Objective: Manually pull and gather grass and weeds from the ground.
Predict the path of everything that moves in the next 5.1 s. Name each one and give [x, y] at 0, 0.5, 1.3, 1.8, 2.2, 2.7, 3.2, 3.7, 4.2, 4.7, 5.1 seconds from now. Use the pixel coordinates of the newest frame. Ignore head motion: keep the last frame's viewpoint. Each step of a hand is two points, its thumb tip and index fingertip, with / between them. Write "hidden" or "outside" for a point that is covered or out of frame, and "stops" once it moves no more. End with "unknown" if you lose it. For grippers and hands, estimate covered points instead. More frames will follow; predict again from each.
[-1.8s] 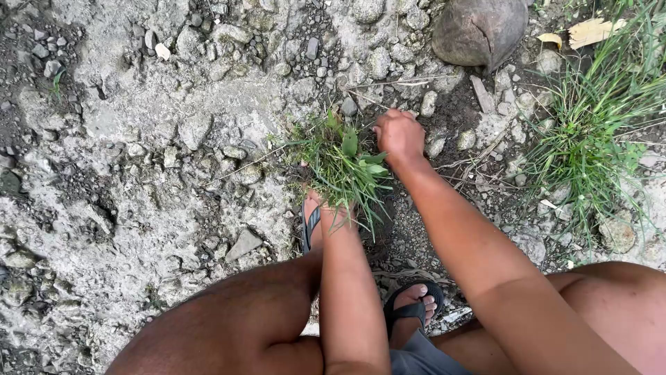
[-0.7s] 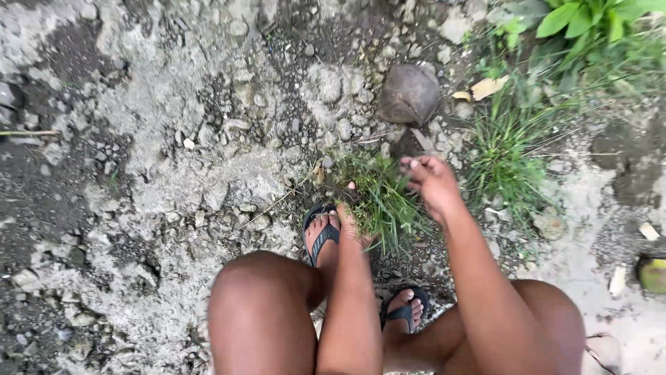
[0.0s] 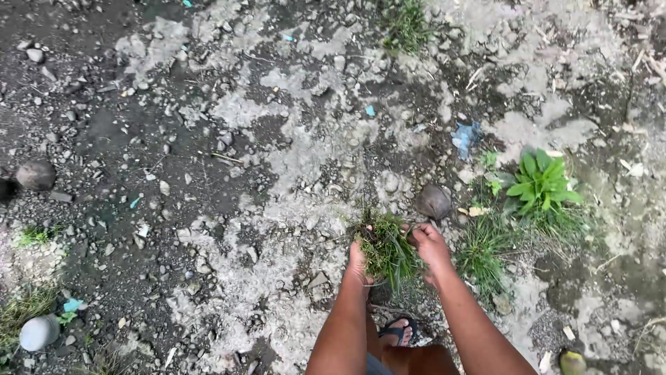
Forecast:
bundle of grass and leafy weeds: [387, 248] [378, 192] [408, 111] [422, 70] [425, 34] [433, 10] outside outside [402, 34] stops
left hand: [359, 233]/[381, 237] [346, 169]/[357, 179] [405, 22]/[400, 50] outside outside outside outside outside outside outside outside
right hand: [414, 230]/[409, 227] [409, 158]/[407, 159] outside outside outside outside outside outside outside outside outside

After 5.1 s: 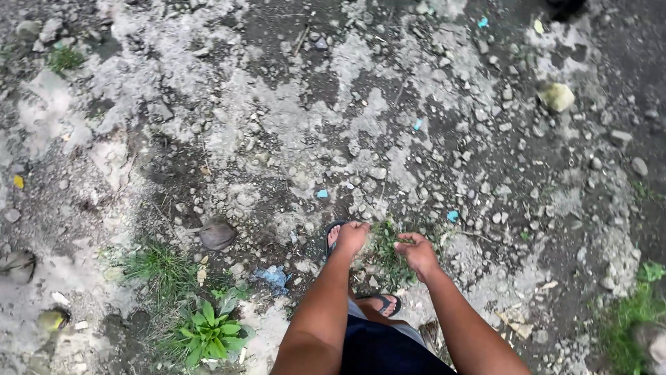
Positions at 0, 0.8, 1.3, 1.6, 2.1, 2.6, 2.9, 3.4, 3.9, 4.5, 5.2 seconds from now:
left hand: [367, 225]/[364, 235] [273, 143]/[277, 149] [254, 24]/[257, 31] outside outside outside outside outside outside outside outside
right hand: [394, 246]/[397, 238] [300, 131]/[300, 136] [291, 22]/[293, 29] outside outside outside outside outside outside outside outside

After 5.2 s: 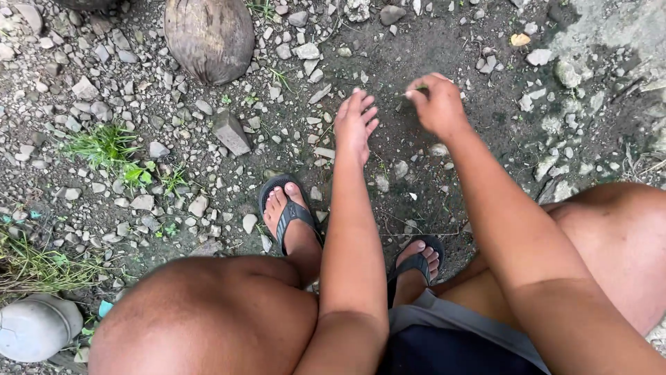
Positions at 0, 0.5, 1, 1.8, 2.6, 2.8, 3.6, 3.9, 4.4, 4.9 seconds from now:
small bunch of thin weed sprigs: [407, 96] [337, 112] [336, 111] [354, 108] [366, 119] [367, 119] [346, 128] [332, 128] [323, 127] [309, 137]
left hand: [356, 89]/[365, 91] [320, 97]/[333, 114] [322, 101]/[333, 113] [358, 100]/[368, 119] [357, 98]/[367, 119] [360, 101]/[369, 121] [341, 129]/[352, 135] [316, 128]/[330, 131] [303, 118]/[320, 120] [287, 131]/[300, 133]
right hand: [409, 95]/[410, 92] [387, 159]/[385, 155] [386, 172]/[391, 168] [365, 118]/[377, 114] [413, 178]/[429, 185] [415, 177]/[430, 185] [373, 139]/[382, 134] [364, 130]/[364, 118] [325, 123]/[326, 118] [333, 128]/[346, 124]

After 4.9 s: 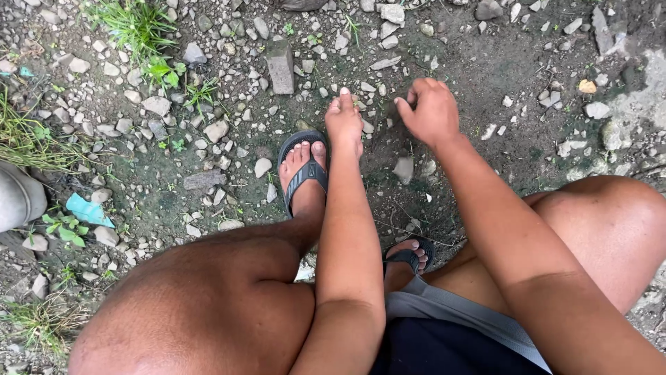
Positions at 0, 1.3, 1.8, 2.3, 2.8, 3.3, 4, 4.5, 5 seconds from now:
light brown coconut half husk: [302, 4] [302, 4] [302, 4] [302, 4] [302, 4] [302, 4] [302, 4] outside outside
left hand: [344, 92]/[356, 99] [345, 92]/[359, 101] [354, 94]/[365, 104] [344, 94]/[356, 102] [353, 34]/[373, 50] outside outside outside outside
right hand: [397, 106]/[411, 107] [409, 91]/[409, 92] [380, 102]/[388, 94] [395, 67]/[397, 68] [391, 51]/[404, 39] [360, 61]/[382, 51] [350, 57]/[390, 21] outside outside

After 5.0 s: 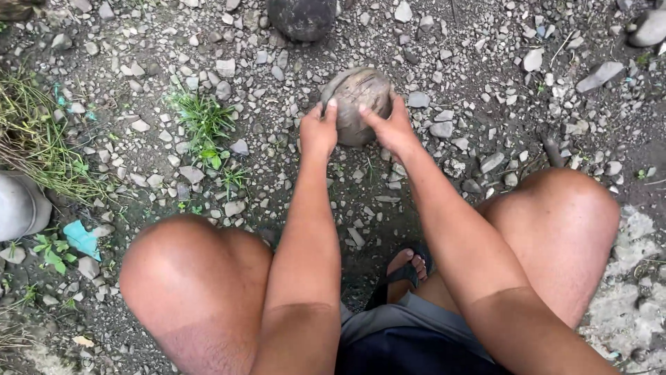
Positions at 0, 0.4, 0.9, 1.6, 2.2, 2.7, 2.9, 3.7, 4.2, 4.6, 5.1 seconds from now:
light brown coconut half husk: [357, 104] [484, 71] [484, 62] stops
left hand: [338, 99]/[323, 102] [427, 107]/[428, 96] [307, 104]/[320, 126] [342, 120]/[351, 138] [340, 126]/[350, 139] [342, 127]/[351, 141] [356, 126]/[366, 140] [355, 139]/[363, 148] [357, 142]/[367, 151] [352, 140]/[365, 146] [324, 141]/[339, 152]
right hand: [362, 108]/[391, 91] [501, 61]/[516, 59] [408, 104]/[411, 107] [378, 171]/[380, 170] [370, 162]/[373, 157] [374, 159]/[378, 159] [370, 140]/[372, 140] [393, 140]/[396, 132] [394, 134]/[398, 133] [380, 130]/[381, 129] [340, 157]/[350, 152]

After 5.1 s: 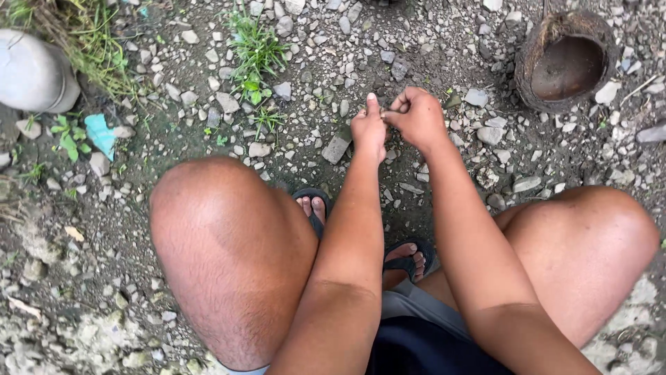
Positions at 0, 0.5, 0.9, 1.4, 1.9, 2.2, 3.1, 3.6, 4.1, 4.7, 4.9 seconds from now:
gray rectangular stone: [336, 147] [329, 156] [346, 172] [371, 195] [371, 195] [371, 195] hidden hidden hidden hidden hidden
small spiky grass tuft: [266, 119] [266, 119] [266, 119] [266, 119] [266, 119] [266, 119] [267, 115] [254, 107] [190, 118] [176, 139] [181, 133]
left hand: [372, 95]/[382, 112] [273, 134]/[295, 149] [262, 137]/[278, 151] [211, 82]/[228, 98] [183, 42]/[192, 70] [179, 34]/[186, 61] [203, 105]/[213, 118] [187, 92]/[199, 108] [167, 96]/[177, 102] [146, 119]/[152, 121] [150, 106]/[170, 118]
right hand: [386, 113]/[397, 111] [323, 144]/[321, 133] [314, 114]/[323, 114] [261, 122]/[269, 106] [238, 134]/[262, 110] [236, 128]/[253, 107] [262, 119]/[279, 119] [245, 100]/[259, 103] [195, 112]/[203, 109] [204, 131]/[206, 130] [173, 118]/[175, 111]

